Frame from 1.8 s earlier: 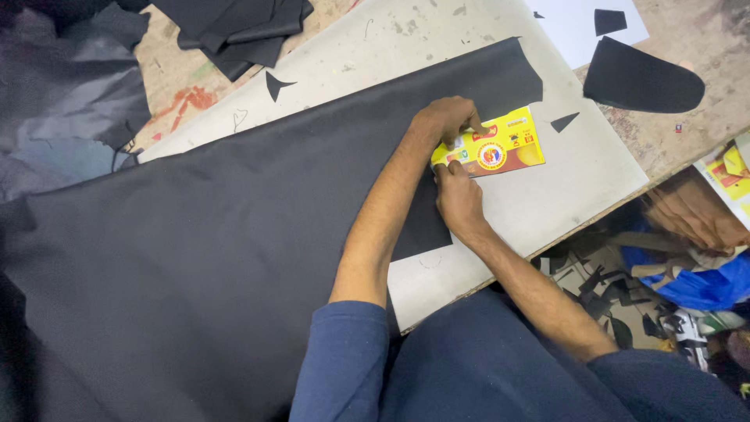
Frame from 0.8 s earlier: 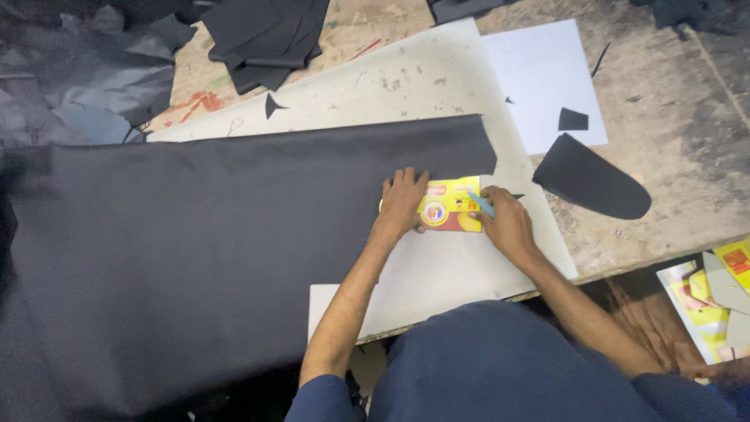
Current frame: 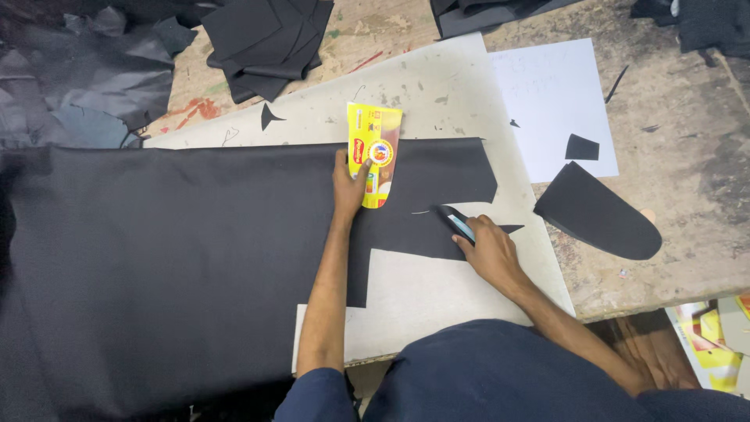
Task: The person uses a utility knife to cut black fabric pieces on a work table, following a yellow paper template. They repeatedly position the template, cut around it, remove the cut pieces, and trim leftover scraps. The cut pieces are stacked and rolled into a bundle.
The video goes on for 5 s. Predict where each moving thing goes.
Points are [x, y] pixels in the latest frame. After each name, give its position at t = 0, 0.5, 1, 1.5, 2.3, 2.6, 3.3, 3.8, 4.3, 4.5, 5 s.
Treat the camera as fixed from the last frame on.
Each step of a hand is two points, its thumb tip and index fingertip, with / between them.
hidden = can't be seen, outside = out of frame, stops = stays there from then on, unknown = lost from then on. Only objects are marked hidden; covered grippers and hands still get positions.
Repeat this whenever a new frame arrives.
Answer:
blue utility knife: [462, 227] [480, 230] [477, 223] [452, 253] [495, 193] [437, 190] [454, 198] [453, 203] [483, 202] [470, 227] [596, 190]
rounded black fabric piece: [424, 232] [428, 236] [428, 232] [417, 243] [439, 232] [438, 235] [436, 241] [432, 243] [431, 245] [435, 247] [579, 217]
left hand: [368, 158]/[357, 154] [370, 161]/[358, 154] [401, 170]/[395, 140] [452, 184]/[463, 166] [420, 201]/[406, 177] [410, 229]/[388, 218] [407, 235]/[397, 188] [407, 239]/[400, 189] [405, 240]/[399, 187] [418, 255]/[422, 223] [430, 192]/[438, 171]
right hand: [455, 239]/[467, 227] [461, 233]/[478, 241] [458, 230]/[481, 223] [450, 253]/[450, 240] [498, 203]/[503, 191] [446, 195]/[433, 184] [441, 202]/[429, 200] [436, 214]/[419, 204] [475, 215]/[452, 200] [449, 248]/[444, 198] [595, 199]/[592, 191]

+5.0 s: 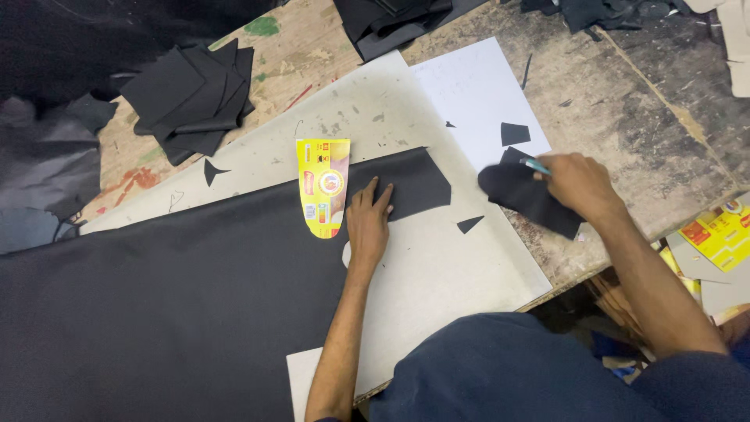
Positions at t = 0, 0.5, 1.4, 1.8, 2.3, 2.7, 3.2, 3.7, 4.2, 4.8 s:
yellow paper template: [323, 185] [321, 174] [385, 192] [388, 193] [387, 192] [392, 190] [389, 191] [390, 193] stops
blue utility knife: [537, 168] [506, 199] [421, 172] [431, 215] [433, 211] [445, 182] [377, 162] [390, 162] [470, 169] [456, 196]
left hand: [390, 207]/[392, 185] [347, 202]/[292, 183] [361, 212]/[343, 188] [362, 210]/[346, 191] [364, 210]/[346, 192] [379, 207]/[376, 177] [395, 210]/[385, 194] [393, 213]/[386, 193] [388, 209]/[410, 165] [402, 194]/[432, 168]
right hand: [539, 176]/[534, 169] [495, 201]/[499, 185] [420, 179]/[421, 160] [452, 220]/[431, 197] [451, 217]/[432, 192] [442, 195]/[443, 179] [366, 178]/[349, 169] [375, 185]/[360, 171] [460, 171]/[436, 162] [460, 202]/[455, 184]

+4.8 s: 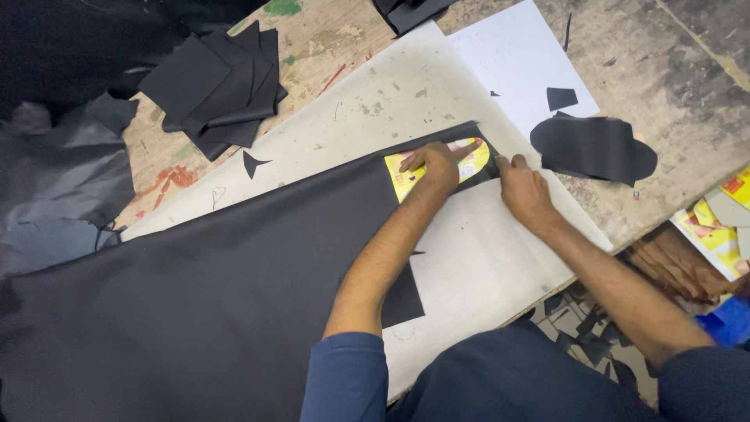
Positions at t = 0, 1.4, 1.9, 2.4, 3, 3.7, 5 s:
yellow paper template: [435, 169] [456, 172] [449, 169] [437, 173] stops
blue utility knife: [502, 166] [436, 242] [443, 196] [459, 184] [507, 117] [503, 150] [502, 117]
long black fabric scrap strip: hidden hidden hidden hidden [451, 137] [472, 133] [483, 133]
left hand: [442, 170]/[470, 141] [468, 154]/[467, 150] [458, 159]/[463, 149] [449, 163]/[459, 151] [423, 160]/[463, 148] [446, 172]/[457, 143] [446, 176]/[459, 147]
right hand: [507, 173]/[500, 155] [446, 250]/[435, 238] [434, 208]/[417, 206] [443, 204]/[428, 195] [508, 148]/[486, 155] [505, 158]/[501, 145] [496, 128]/[496, 110]

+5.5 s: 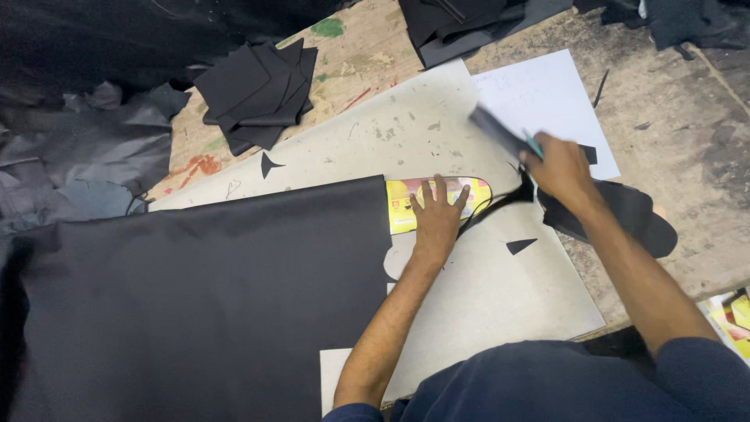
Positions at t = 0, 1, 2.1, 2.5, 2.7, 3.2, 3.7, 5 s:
yellow paper template: [436, 203] [316, 203] [326, 202] [329, 203] [330, 205] [334, 205] [336, 204] [365, 288]
blue utility knife: [533, 145] [483, 195] [632, 199] [596, 218] [587, 198] outside [489, 164] [405, 342]
rounded black fabric piece: hidden [434, 202] [585, 211] [579, 206] [587, 201] outside outside hidden
long black fabric scrap strip: [518, 164] [527, 288] stops
left hand: [447, 210]/[466, 183] [297, 199]/[283, 199] [312, 199]/[295, 200] [314, 201]/[295, 202] [316, 201]/[297, 203] [318, 203]/[301, 203] [318, 200]/[298, 200] [356, 277]/[349, 265]
right hand: [522, 155]/[536, 149] [481, 197]/[480, 189] [609, 225]/[635, 197] [625, 221]/[611, 201] [625, 208]/[606, 194] outside [479, 170]/[479, 154] [394, 345]/[399, 327]

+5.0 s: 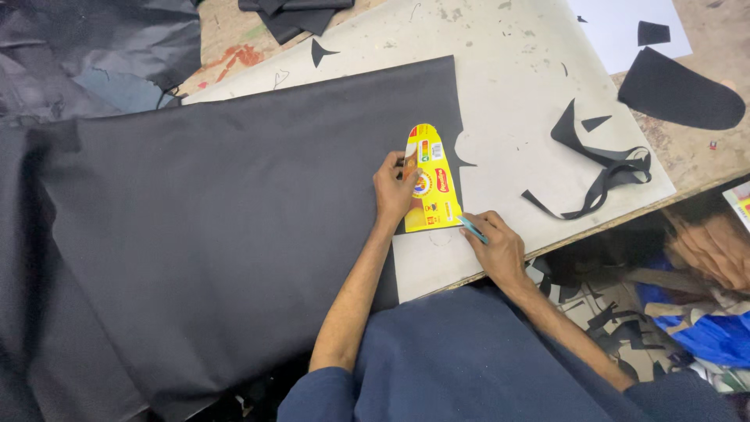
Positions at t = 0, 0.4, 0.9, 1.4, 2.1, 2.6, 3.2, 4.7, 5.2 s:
blue utility knife: [473, 230] [469, 230] [471, 139] [447, 116] [456, 147] [466, 195] [448, 248] [420, 267] [502, 158]
left hand: [419, 170]/[411, 158] [420, 176]/[407, 141] [436, 182]/[429, 163] [442, 183]/[434, 150] [438, 182]/[431, 146] [443, 206]/[431, 152] [445, 169]/[439, 140] [440, 170]/[479, 119] [422, 164]/[419, 127]
right hand: [462, 233]/[467, 216] [463, 233]/[466, 222] [485, 149]/[472, 137] [436, 130]/[422, 125] [463, 161]/[451, 138] [466, 209]/[467, 191] [447, 254]/[448, 239] [414, 268]/[413, 245] [483, 179]/[493, 155]

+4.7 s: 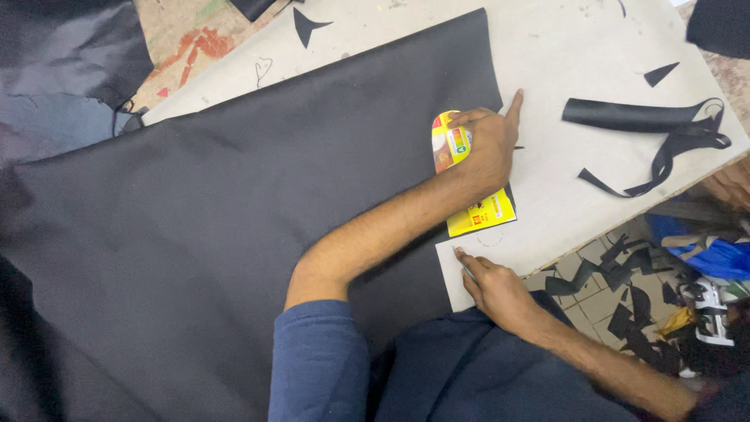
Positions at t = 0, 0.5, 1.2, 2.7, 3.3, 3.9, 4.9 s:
yellow paper template: [471, 178] [465, 179] [446, 42] [424, 47] [444, 43] [424, 49] outside
blue utility knife: [469, 270] [553, 135] [565, 161] stops
rounded black fabric piece: hidden hidden [458, 174] [697, 49] hidden hidden hidden
rounded black fabric piece: [722, 26] [722, 26] [722, 26] [685, 45] hidden hidden hidden
long black fabric scrap strip: [659, 129] [659, 129] [659, 129] [659, 129] [659, 129] [659, 129] [567, 143]
left hand: [471, 153]/[516, 86] [451, 149]/[443, 106] [397, 56]/[383, 46] [379, 64]/[366, 61] [390, 58]/[376, 56] [377, 68]/[362, 63] [747, 138]/[745, 112]
right hand: [463, 272]/[456, 246] [535, 165]/[545, 134] [476, 198]/[489, 183] [717, 48]/[721, 29] outside [594, 106]/[574, 103] outside

